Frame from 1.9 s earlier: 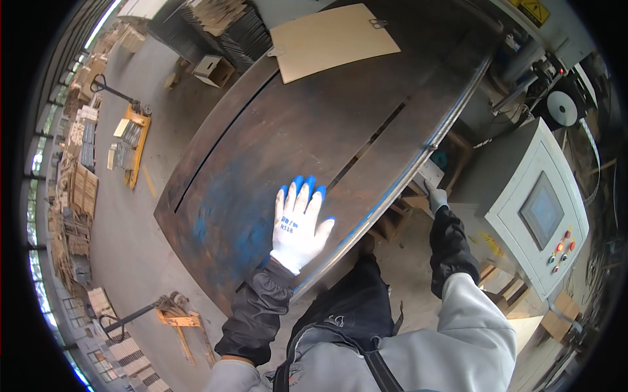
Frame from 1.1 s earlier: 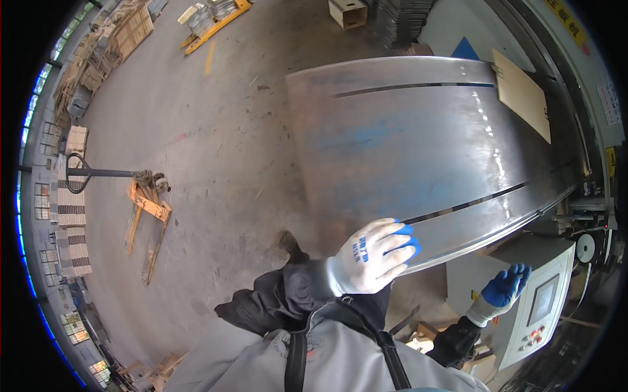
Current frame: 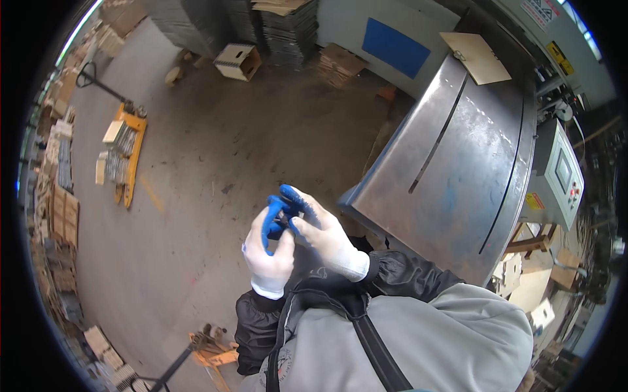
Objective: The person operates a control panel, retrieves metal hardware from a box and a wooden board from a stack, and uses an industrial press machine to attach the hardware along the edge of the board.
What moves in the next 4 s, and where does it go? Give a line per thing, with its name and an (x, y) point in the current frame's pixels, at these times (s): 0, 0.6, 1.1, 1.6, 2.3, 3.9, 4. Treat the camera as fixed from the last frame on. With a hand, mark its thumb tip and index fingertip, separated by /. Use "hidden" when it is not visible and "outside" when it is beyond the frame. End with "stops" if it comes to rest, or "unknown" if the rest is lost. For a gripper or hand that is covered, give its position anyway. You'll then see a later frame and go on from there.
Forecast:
small metal pin: hidden (297, 60) (355, 24) (425, 6) (482, 27) hidden hidden
small metal pin: (399, 186) (340, 87) (384, 45) hidden hidden hidden hidden
left hand: (281, 232)/(272, 206) (288, 63)/(304, 58) (348, 22)/(363, 25) (423, 4)/(430, 10) (481, 27)/(484, 29) (520, 56)/(523, 59) (520, 55)/(522, 57)
right hand: (296, 217)/(289, 188) (353, 86)/(347, 71) (377, 43)/(384, 40) (453, 35)/(457, 37) (523, 55)/(525, 61) (529, 61)/(529, 63) (527, 59)/(528, 62)

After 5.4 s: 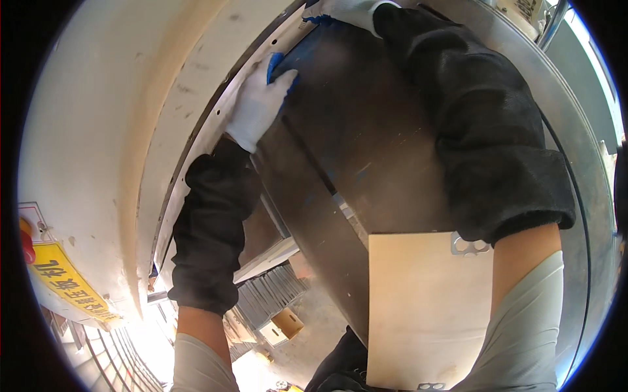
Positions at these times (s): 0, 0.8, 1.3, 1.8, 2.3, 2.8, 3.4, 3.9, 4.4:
left hand: (292, 71)/(282, 55) (325, 25)/(310, 13) (336, 2)/outside (337, 7)/outside (334, 4)/outside outside outside outside (337, 0)/outside
right hand: (307, 17)/(307, 11) outside outside outside outside outside outside outside (565, 270)/(572, 238)

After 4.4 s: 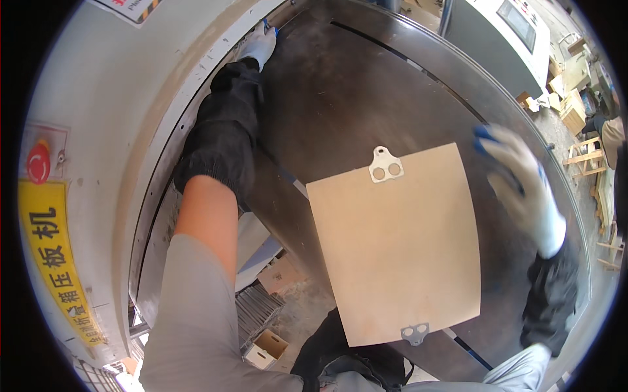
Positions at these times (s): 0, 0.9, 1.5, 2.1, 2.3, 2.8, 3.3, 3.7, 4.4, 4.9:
left hand: (275, 26)/(262, 20) (374, 295)/(384, 276) (488, 350)/(503, 337) (511, 336)/(520, 319) (510, 331)/(520, 315) (491, 332)/(495, 322) (503, 313)/(487, 317) (503, 332)/(495, 335) (554, 220)/(546, 218) outside
right hand: (495, 179)/(484, 146) (395, 366)/(409, 361) outside/(417, 387) outside outside (552, 356)/(553, 350) unknown

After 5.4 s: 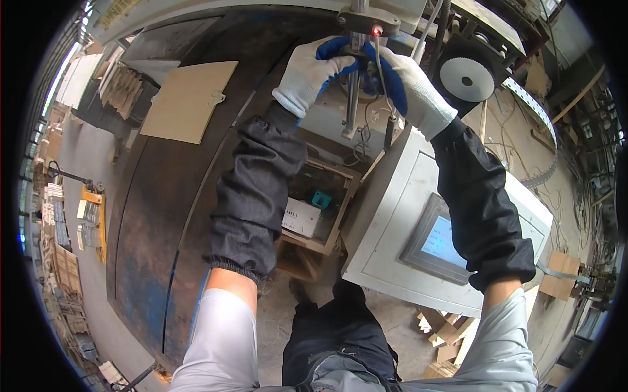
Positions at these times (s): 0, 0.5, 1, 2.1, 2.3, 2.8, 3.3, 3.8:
left hand: (353, 58)/(355, 45) (353, 60)/(355, 46) (351, 61)/(353, 47) (347, 73)/(351, 61) (356, 68)/(361, 59) (350, 72)/(356, 58) (306, 158)/(300, 125) (289, 338)/(288, 324)
right hand: (370, 48)/(357, 54) (368, 45)/(355, 62) (367, 48)/(360, 69) (364, 46)/(355, 73) (364, 50)/(357, 77) (364, 47)/(356, 72) (427, 66)/(405, 81) (280, 387)/(277, 377)

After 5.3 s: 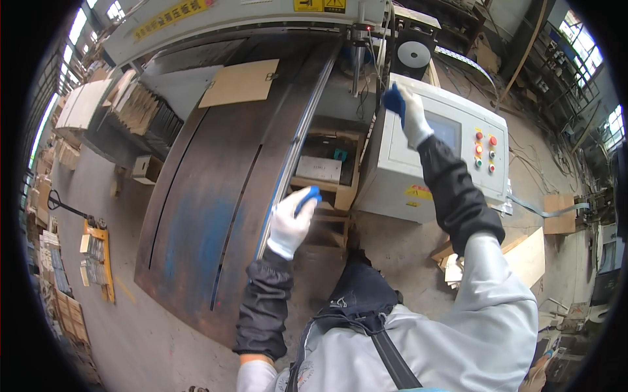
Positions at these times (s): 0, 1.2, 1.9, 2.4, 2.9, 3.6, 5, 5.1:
wooden board with two metal tabs: (239, 82) (239, 82) (239, 82) (239, 82) (239, 82) (239, 82) (271, 56) (277, 50)
left hand: (315, 202)/(313, 189) (369, 49)/(363, 37) (332, 330)/(328, 321) (239, 377)/(232, 372) (210, 375)/(210, 374) (129, 216)/(130, 212) (246, 80)/(256, 70) (254, 72)/(264, 62)
right hand: (399, 83)/(390, 91) (380, 39)/(374, 48) (263, 293)/(248, 284) (208, 281)/(199, 261) (174, 270)/(165, 246) (180, 245)/(192, 235) (273, 78)/(293, 74) (282, 66)/(297, 61)

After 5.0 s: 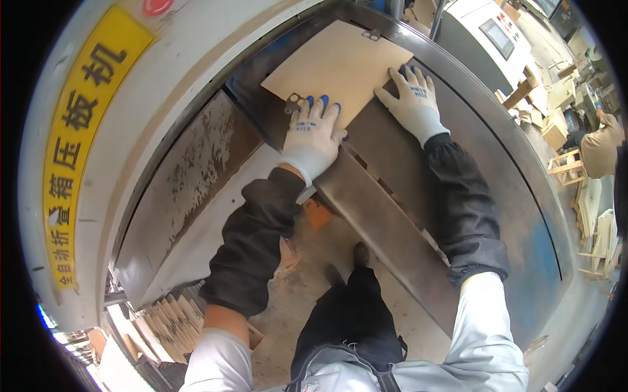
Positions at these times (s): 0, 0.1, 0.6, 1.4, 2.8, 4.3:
wooden board with two metal tabs: (337, 69) (328, 57) (339, 61) (325, 67) (310, 37) (322, 15)
left hand: (341, 131)/(334, 105) (331, 112)/(323, 88) (277, 115)/(275, 90) (278, 108)/(267, 92) (334, 83)/(313, 62) (329, 159)/(325, 144)
right hand: (379, 93)/(394, 69) (360, 71)/(374, 51) (289, 18)/(261, 20) (295, 25)/(294, 25) (336, 50)/(346, 26) (317, 10)/(317, 4)

